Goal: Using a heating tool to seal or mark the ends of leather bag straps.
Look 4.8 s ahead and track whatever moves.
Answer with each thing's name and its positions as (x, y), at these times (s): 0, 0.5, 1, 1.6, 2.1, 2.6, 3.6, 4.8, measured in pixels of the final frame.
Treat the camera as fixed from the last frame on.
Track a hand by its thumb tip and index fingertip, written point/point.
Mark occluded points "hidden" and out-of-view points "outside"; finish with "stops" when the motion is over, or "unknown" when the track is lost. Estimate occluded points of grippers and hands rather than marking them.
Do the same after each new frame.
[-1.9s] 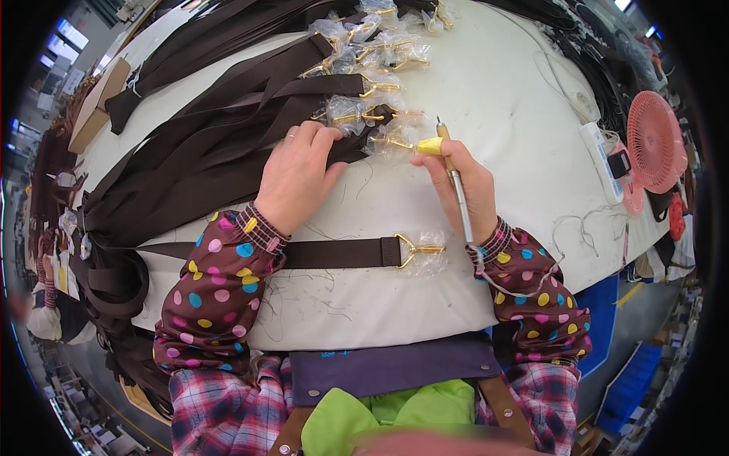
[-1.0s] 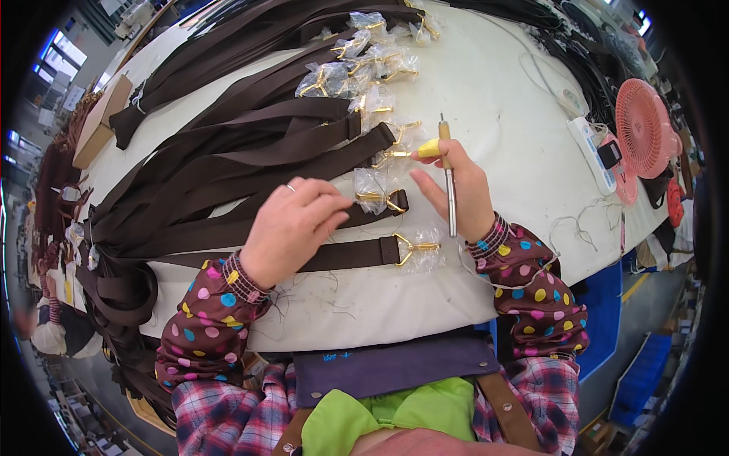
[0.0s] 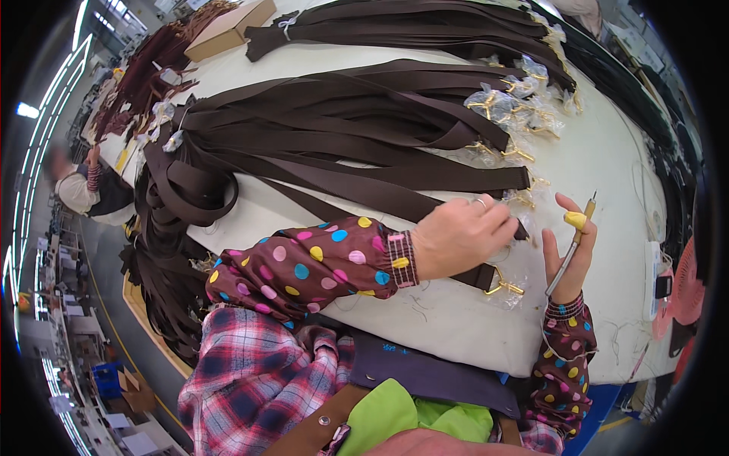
corded heating tool with metal handle: (572, 246) (540, 272) (532, 283) (530, 285) (514, 270) (535, 277) (531, 280) (540, 269)
dark brown strap with gold clasp: hidden (457, 257) (461, 264) (477, 259) (472, 258) (475, 263) (477, 261) (482, 268)
dark brown strap with folded-back wrapped clasp: (410, 205) (445, 211) stops
left hand: (490, 236)/(508, 220) (423, 266)/(420, 250) (457, 253)/(467, 233) (450, 272)/(467, 265) (437, 278)/(460, 270) (452, 276)/(465, 262) (460, 263)/(471, 244) (472, 272)/(475, 263)
right hand: (548, 227)/(568, 215) (514, 267)/(527, 257) (509, 277)/(522, 263) (512, 278)/(523, 267) (490, 269)/(515, 249) (525, 266)/(535, 253) (509, 275)/(528, 258) (498, 267)/(513, 263)

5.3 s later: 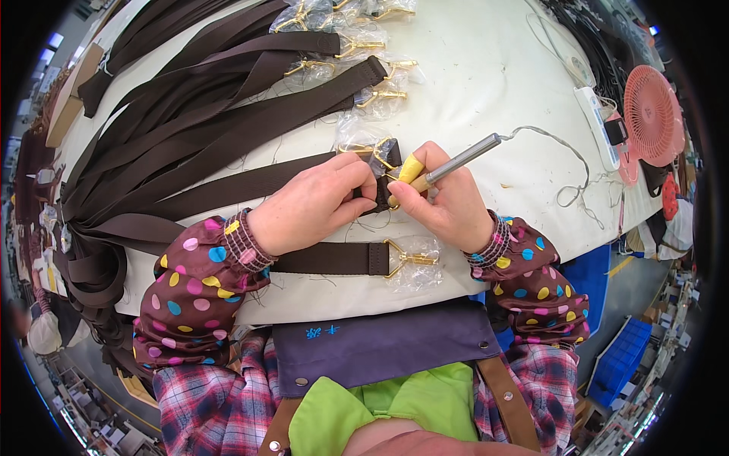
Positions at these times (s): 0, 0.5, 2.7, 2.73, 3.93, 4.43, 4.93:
dark brown strap with gold clasp: (377, 196) hidden (360, 201) (362, 201) (376, 199) stops
right hand: (389, 189)/(411, 175) (388, 188)/(410, 177) (396, 170)/(413, 161) (397, 169)/(413, 161) (391, 171)/(409, 161) (386, 175)/(405, 162) (384, 176)/(404, 163)

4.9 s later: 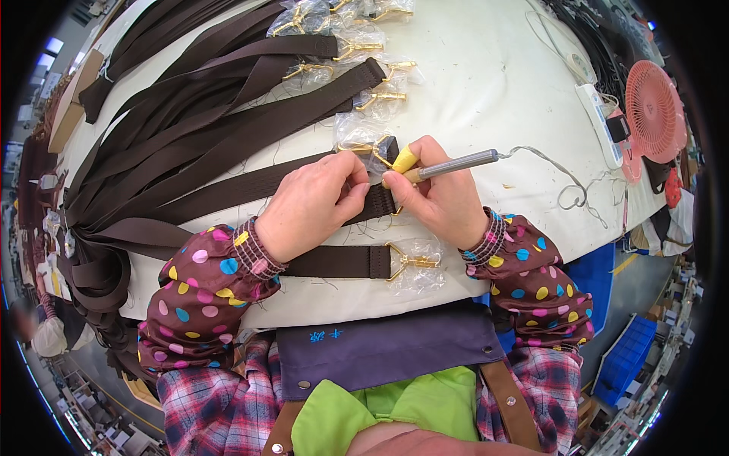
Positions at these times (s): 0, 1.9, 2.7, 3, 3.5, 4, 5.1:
corded heating tool with metal handle: (442, 169) (440, 166) (452, 199) (448, 195) (446, 183) (466, 173) (467, 189)
dark brown strap with gold clasp: (375, 202) (367, 206) (360, 205) (364, 201) (365, 189) (377, 185) (374, 185)
left hand: (363, 190)/(353, 182) (356, 189)/(350, 179) (346, 192)/(340, 167) (350, 229)/(355, 183) (340, 188)/(346, 174) (361, 205)/(354, 192) (353, 206)/(351, 196)
right hand: (384, 178)/(404, 165) (378, 179)/(397, 166) (417, 196)/(418, 175) (423, 199)/(420, 176) (421, 182)/(423, 160) (404, 181)/(413, 173) (406, 184)/(418, 168)

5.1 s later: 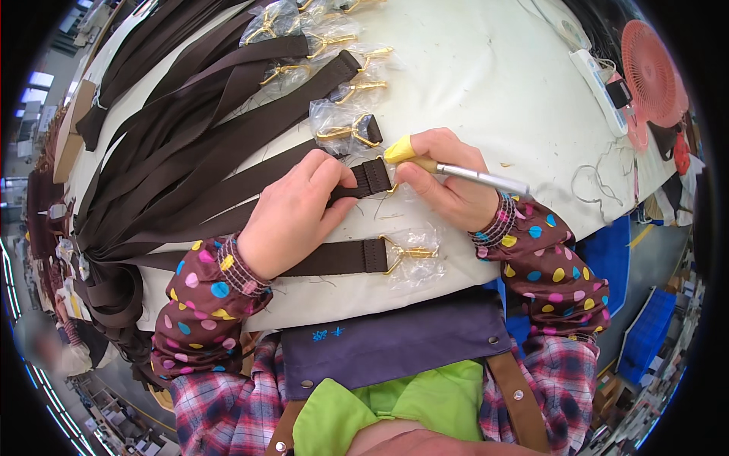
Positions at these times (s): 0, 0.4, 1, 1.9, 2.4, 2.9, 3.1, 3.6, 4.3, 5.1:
corded heating tool with metal handle: (460, 172) (424, 187) (427, 183) (437, 185) (438, 194) (438, 194) (439, 182) (445, 170) (455, 142) (451, 143)
left hand: (346, 202)/(342, 192) (349, 201)/(343, 195) (348, 198)/(340, 192) (332, 178)/(327, 169) (353, 186)/(352, 183) (342, 176)/(335, 167) (336, 169)/(341, 162) (347, 159)/(344, 157) stops
right hand: (395, 174)/(405, 156) (402, 184)/(393, 165) (400, 178)/(400, 163) (401, 175)/(408, 166) (406, 183)/(413, 176) (400, 187)/(404, 174) (398, 183)/(406, 157) (404, 167)/(412, 132) (394, 149)/(407, 145) (389, 151)/(404, 142)

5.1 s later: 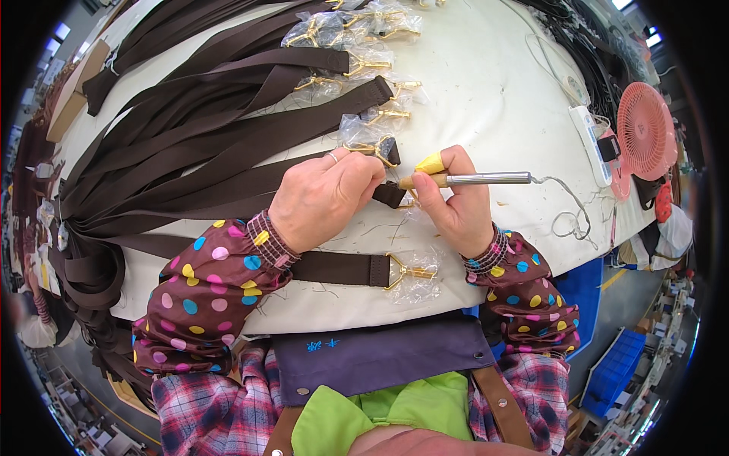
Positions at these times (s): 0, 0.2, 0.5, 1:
corded heating tool with metal handle: (464, 179) (463, 177) (456, 198) (445, 229)
dark brown strap with gold clasp: (385, 195) (386, 194) (385, 195) (367, 219)
left hand: (368, 179)/(372, 174) (369, 178)/(372, 172) (368, 178)/(371, 173) (357, 237)/(356, 207)

